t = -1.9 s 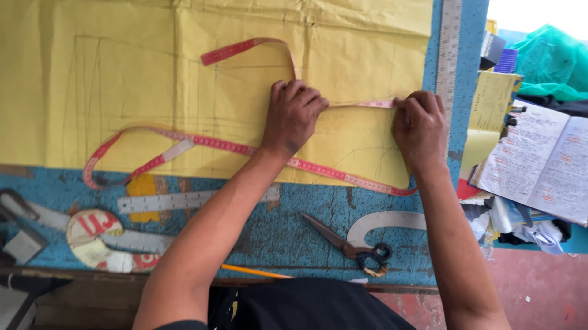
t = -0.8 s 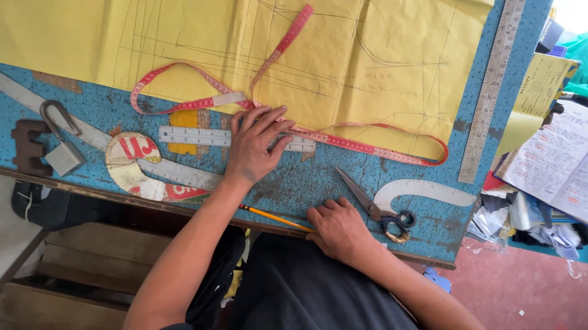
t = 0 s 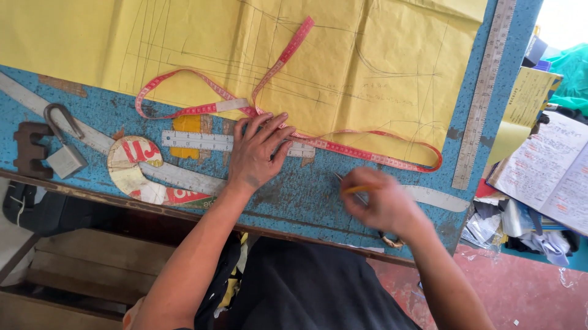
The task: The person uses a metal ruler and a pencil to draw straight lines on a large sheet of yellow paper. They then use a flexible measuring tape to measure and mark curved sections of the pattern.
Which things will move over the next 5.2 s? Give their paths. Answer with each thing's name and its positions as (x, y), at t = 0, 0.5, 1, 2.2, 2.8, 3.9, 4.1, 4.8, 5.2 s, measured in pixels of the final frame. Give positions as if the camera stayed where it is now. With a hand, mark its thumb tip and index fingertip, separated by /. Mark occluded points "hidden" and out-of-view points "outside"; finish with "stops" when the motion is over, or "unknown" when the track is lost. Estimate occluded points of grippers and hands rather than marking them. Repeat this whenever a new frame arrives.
pink measuring tape: (308, 140) (306, 139) (307, 137) (307, 135) (319, 145) (330, 142) stops
yellow pencil: (360, 189) (413, 101) (407, 93) (313, 160) (310, 173) stops
left hand: (291, 141)/(294, 131) (291, 140)/(294, 130) (291, 139)/(294, 128) (300, 117)/(301, 116) (338, 74)/(344, 71) (342, 59)/(359, 58) (344, 53)/(358, 50) (346, 52)/(357, 44) (348, 51)/(358, 42)
right hand: (344, 199)/(346, 192) (383, 85)/(379, 78) (377, 83)/(371, 79) (321, 185)/(326, 174) (439, 111)/(438, 110) (373, 84)/(375, 86) (373, 88)/(375, 87) (366, 84)/(372, 79) (367, 81)/(373, 83)

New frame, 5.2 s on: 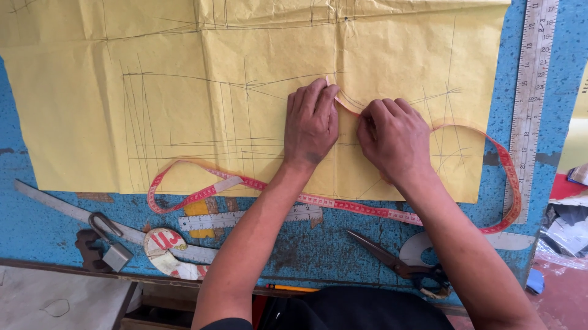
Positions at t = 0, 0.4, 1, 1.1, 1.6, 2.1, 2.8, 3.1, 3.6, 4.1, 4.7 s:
pink measuring tape: (331, 203) (331, 203) (333, 203) (333, 203) (334, 204) (337, 205) (348, 206) (353, 206) (357, 206) (355, 208) (329, 204)
left hand: (328, 101)/(337, 88) (330, 99)/(339, 81) (332, 98)/(338, 79) (332, 98)/(338, 80) (356, 113)/(356, 107) (358, 112)/(354, 112) (378, 115)/(372, 117) (377, 115)/(373, 116) (376, 116)/(373, 116) (376, 116)/(372, 116) (322, 80)/(333, 70)
right hand: (362, 121)/(370, 121) (365, 120)/(369, 122) (366, 119)/(369, 120) (367, 119)/(369, 120) (368, 117)/(369, 119) (391, 119)/(388, 119) (404, 118)/(405, 119) (444, 105)/(443, 106) (450, 104)/(437, 106) (445, 108)/(438, 106) (350, 93)/(353, 93)

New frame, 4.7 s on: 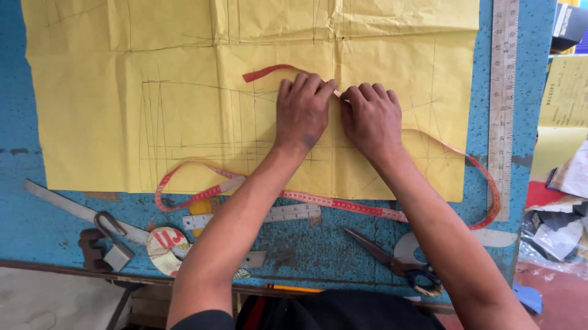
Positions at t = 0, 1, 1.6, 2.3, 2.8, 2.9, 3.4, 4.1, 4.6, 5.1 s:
pink measuring tape: (326, 202) (328, 203) (327, 201) (331, 201) (342, 203) (345, 205) (346, 204) (333, 209) (309, 221) (304, 204)
yellow pencil: (295, 289) (295, 289) (295, 289) (295, 289) (295, 289) (295, 289) (295, 289) (295, 289) (306, 308) (393, 154)
left hand: (321, 89)/(331, 80) (325, 102)/(335, 97) (326, 100)/(334, 97) (358, 115)/(359, 112) (358, 115)/(359, 117) (357, 116)/(359, 117) (358, 115)/(359, 116) (330, 165)/(338, 164) (289, 212)/(290, 197) (289, 201)/(283, 193)
right hand: (346, 100)/(348, 101) (350, 134)/(354, 129) (367, 125)/(367, 125) (371, 120)/(369, 120) (445, 112)/(440, 110) (458, 106)/(452, 105) (462, 102)/(452, 105) (339, 281)/(337, 266) (328, 305)/(330, 289) (373, 138)/(367, 133)

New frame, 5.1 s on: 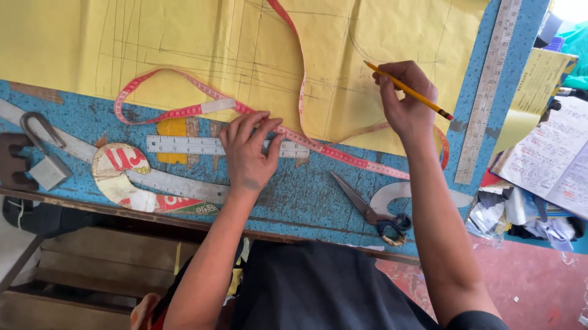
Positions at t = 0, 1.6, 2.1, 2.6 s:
pink measuring tape: (299, 138) (287, 139) (229, 151) (221, 124)
yellow pencil: (408, 90) (341, 219) (308, 236) (293, 228)
left hand: (283, 133)/(279, 123) (274, 94)/(271, 93) (47, 101)/(48, 98) (267, 168)/(264, 160)
right hand: (383, 78)/(379, 72) (318, 201)/(313, 185) (294, 210)/(304, 212) (306, 227)/(319, 218)

